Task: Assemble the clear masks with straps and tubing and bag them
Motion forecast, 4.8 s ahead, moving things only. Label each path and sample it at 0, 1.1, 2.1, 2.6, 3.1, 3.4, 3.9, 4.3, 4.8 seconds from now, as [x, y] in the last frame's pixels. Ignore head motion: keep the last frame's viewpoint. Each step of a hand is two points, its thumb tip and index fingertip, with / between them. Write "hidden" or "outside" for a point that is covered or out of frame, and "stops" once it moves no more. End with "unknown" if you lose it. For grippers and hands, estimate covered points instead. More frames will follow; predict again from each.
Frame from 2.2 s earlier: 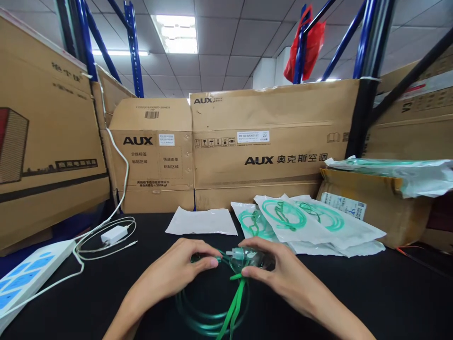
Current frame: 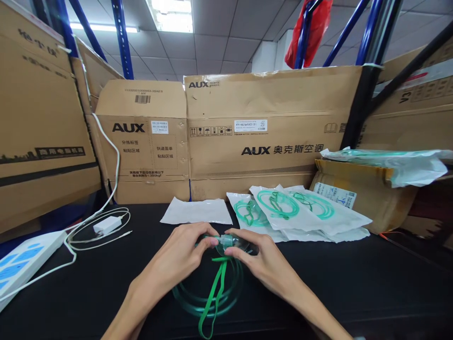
clear mask with green strap: [236, 246] [234, 252] [238, 240] [233, 256] [232, 275] [234, 281] [237, 282] [235, 285] [233, 283]
left hand: [214, 236]/[218, 242] [214, 235]/[220, 242] [218, 238]/[219, 242] [214, 255]/[214, 263] [211, 278]/[219, 287] [211, 283]/[219, 287] [211, 284]/[219, 287] [205, 284]/[217, 289] [211, 285]/[219, 288]
right hand: [223, 248]/[221, 235] [229, 242]/[236, 264] [226, 251]/[228, 231] [221, 272]/[220, 249] [223, 290]/[215, 262] [224, 292]/[218, 266] [222, 300]/[221, 279] [220, 305]/[219, 279] [222, 300]/[217, 274]

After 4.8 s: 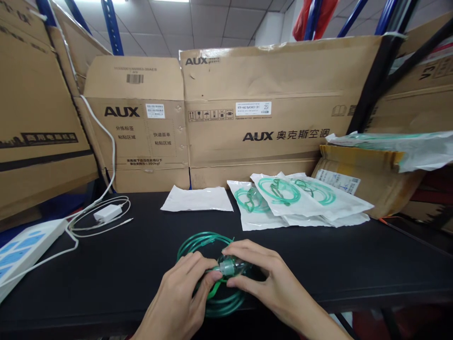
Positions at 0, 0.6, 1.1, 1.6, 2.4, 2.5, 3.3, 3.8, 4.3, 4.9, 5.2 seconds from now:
left hand: [213, 268]/[221, 271] [215, 270]/[225, 275] [213, 271]/[223, 274] [212, 270]/[223, 272] [216, 268]/[222, 262] [216, 269]/[220, 264] [210, 271]/[219, 276] [209, 272]/[217, 274] [213, 267]/[219, 273] [215, 270]/[221, 284] [214, 273]/[222, 282]
right hand: [224, 282]/[219, 258] [229, 280]/[224, 253] [228, 282]/[224, 258] [225, 287]/[224, 259] [226, 278]/[225, 254] [226, 277]/[225, 254] [222, 289]/[224, 265] [222, 289]/[222, 265] [228, 280]/[222, 256] [229, 280]/[225, 258] [227, 287]/[225, 265]

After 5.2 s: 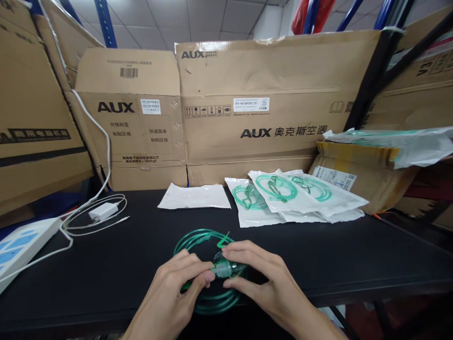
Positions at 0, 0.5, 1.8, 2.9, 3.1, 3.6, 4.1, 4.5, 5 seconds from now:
right hand: [224, 283]/[221, 262] [220, 287]/[219, 260] [221, 280]/[222, 260] [218, 280]/[219, 263] [218, 283]/[219, 265] [219, 286]/[219, 262] [225, 278]/[221, 258] [226, 275]/[221, 257] [221, 282]/[226, 266]

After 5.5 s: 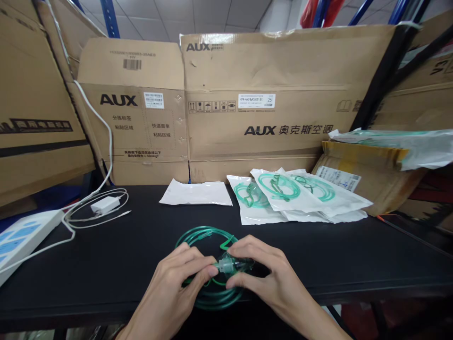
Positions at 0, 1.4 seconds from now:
left hand: [212, 265]/[219, 273] [210, 260]/[221, 263]

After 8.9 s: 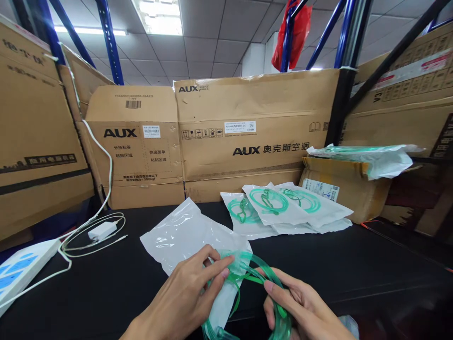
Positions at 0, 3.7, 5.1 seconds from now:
clear mask with green strap: [237, 264] [220, 260] [217, 252]
coiled green tubing: [248, 297] [213, 276] [211, 266]
white packaging pouch: [191, 247] [203, 259] [206, 256]
left hand: [224, 270]/[240, 256] [226, 280]/[242, 272] [229, 284]/[243, 280]

